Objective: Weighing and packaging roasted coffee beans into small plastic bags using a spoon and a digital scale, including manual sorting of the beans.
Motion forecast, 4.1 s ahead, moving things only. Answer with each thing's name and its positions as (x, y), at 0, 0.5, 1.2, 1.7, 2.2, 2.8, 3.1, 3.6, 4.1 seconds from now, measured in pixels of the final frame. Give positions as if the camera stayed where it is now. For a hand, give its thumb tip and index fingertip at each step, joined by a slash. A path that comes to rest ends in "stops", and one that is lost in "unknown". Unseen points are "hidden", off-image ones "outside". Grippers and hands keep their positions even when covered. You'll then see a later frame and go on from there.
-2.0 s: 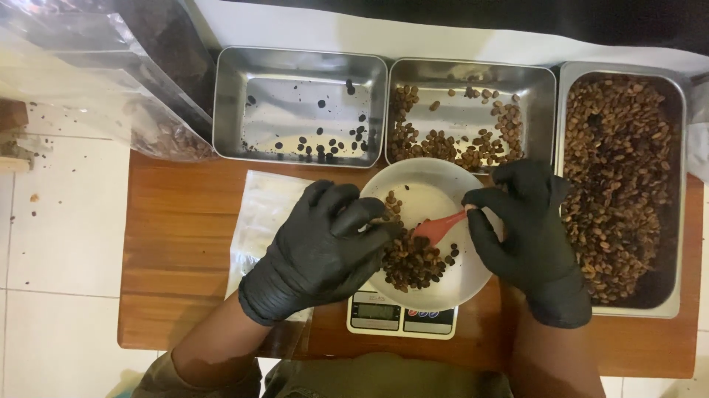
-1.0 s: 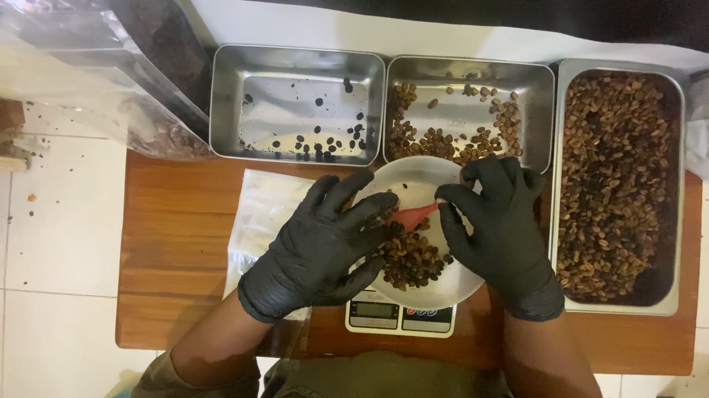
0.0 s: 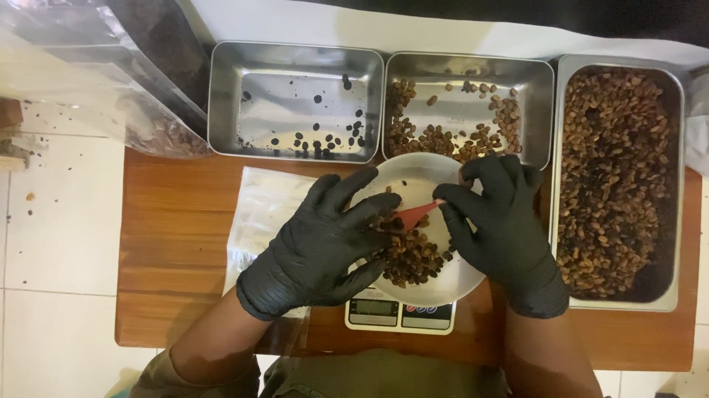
white plastic bowl: (423, 229) (423, 229) (423, 229) (423, 229) (423, 229) (423, 229) (423, 229) (410, 212) (400, 199)
small red spoon: (421, 211) (422, 211) (455, 173) (383, 106) (438, 170) (451, 188) (438, 185) (431, 188) (435, 171)
left hand: (388, 259)/(389, 244) (386, 258)/(388, 238) (350, 199)/(344, 198) (351, 203)/(343, 199) (356, 207)/(344, 207) (351, 205)/(346, 202) (362, 208)/(359, 196) (342, 191)/(341, 167) (334, 186)/(364, 181)
right hand: (449, 199)/(442, 196) (450, 201)/(443, 196) (499, 161)/(490, 168) (413, 131)/(408, 118) (473, 189)/(468, 177) (487, 203)/(476, 186) (476, 198)/(465, 188) (470, 196)/(468, 186) (480, 183)/(478, 175)

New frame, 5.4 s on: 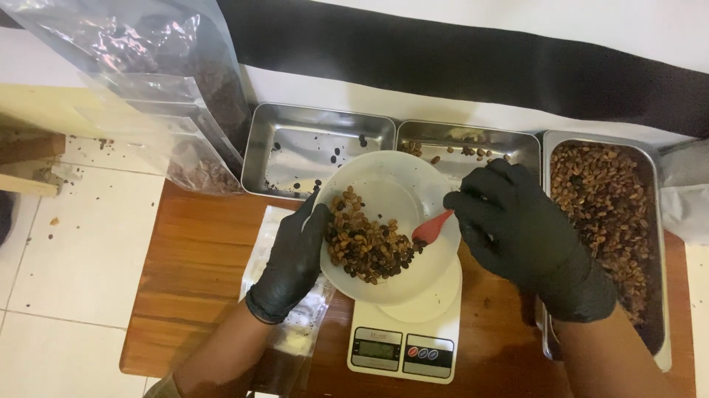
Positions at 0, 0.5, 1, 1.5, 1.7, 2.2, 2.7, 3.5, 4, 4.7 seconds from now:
white plastic bowl: (388, 227) (386, 223) (381, 219) (381, 219) (382, 221) (382, 222) (382, 222) (381, 219) (386, 226) (392, 246)
small red spoon: (438, 223) (443, 228) (432, 228) (429, 228) (426, 228) (435, 238) (431, 242) (415, 252) (438, 238) (422, 151)
left hand: (325, 204)/(347, 186) (327, 214)/(344, 198) (317, 201)/(342, 186) (319, 202)/(342, 185) (320, 202)/(343, 185) (318, 199)/(335, 178) (319, 198)/(331, 178) (319, 195)/(332, 176) (330, 192)/(338, 180) (334, 210)/(363, 200)
right hand: (469, 216)/(452, 205) (469, 211)/(460, 201) (460, 220)/(455, 214) (457, 225)/(450, 217) (460, 223)/(446, 210) (455, 222)/(445, 218) (454, 234)/(442, 224) (442, 230)/(430, 234) (464, 214)/(455, 214) (464, 156)/(457, 148)

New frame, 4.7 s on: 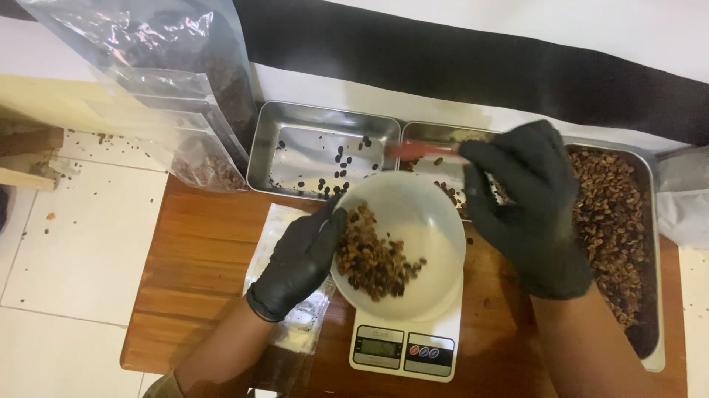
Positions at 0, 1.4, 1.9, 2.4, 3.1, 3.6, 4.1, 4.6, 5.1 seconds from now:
white plastic bowl: (398, 245) (387, 219) (386, 222) (389, 225) (397, 240) (404, 276) (394, 235) (378, 206) (378, 207)
small red spoon: (430, 151) (396, 205) (384, 220) (390, 231) (419, 206) (415, 160) (384, 218) (421, 220) (410, 218)
left hand: (343, 208)/(369, 199) (322, 202)/(343, 178) (317, 202)/(341, 182) (345, 225)/(331, 191) (353, 216)/(374, 194) (370, 227)/(384, 207) (336, 201)/(342, 176) (310, 185)/(314, 156) (316, 183)/(319, 155)
right hand: (471, 157)/(465, 150) (437, 202)/(428, 198) (424, 222)/(410, 210) (416, 220)/(407, 215) (450, 189)/(439, 182) (447, 171)/(448, 153) (422, 218)/(406, 211) (451, 204)/(444, 198) (436, 212)/(427, 202)

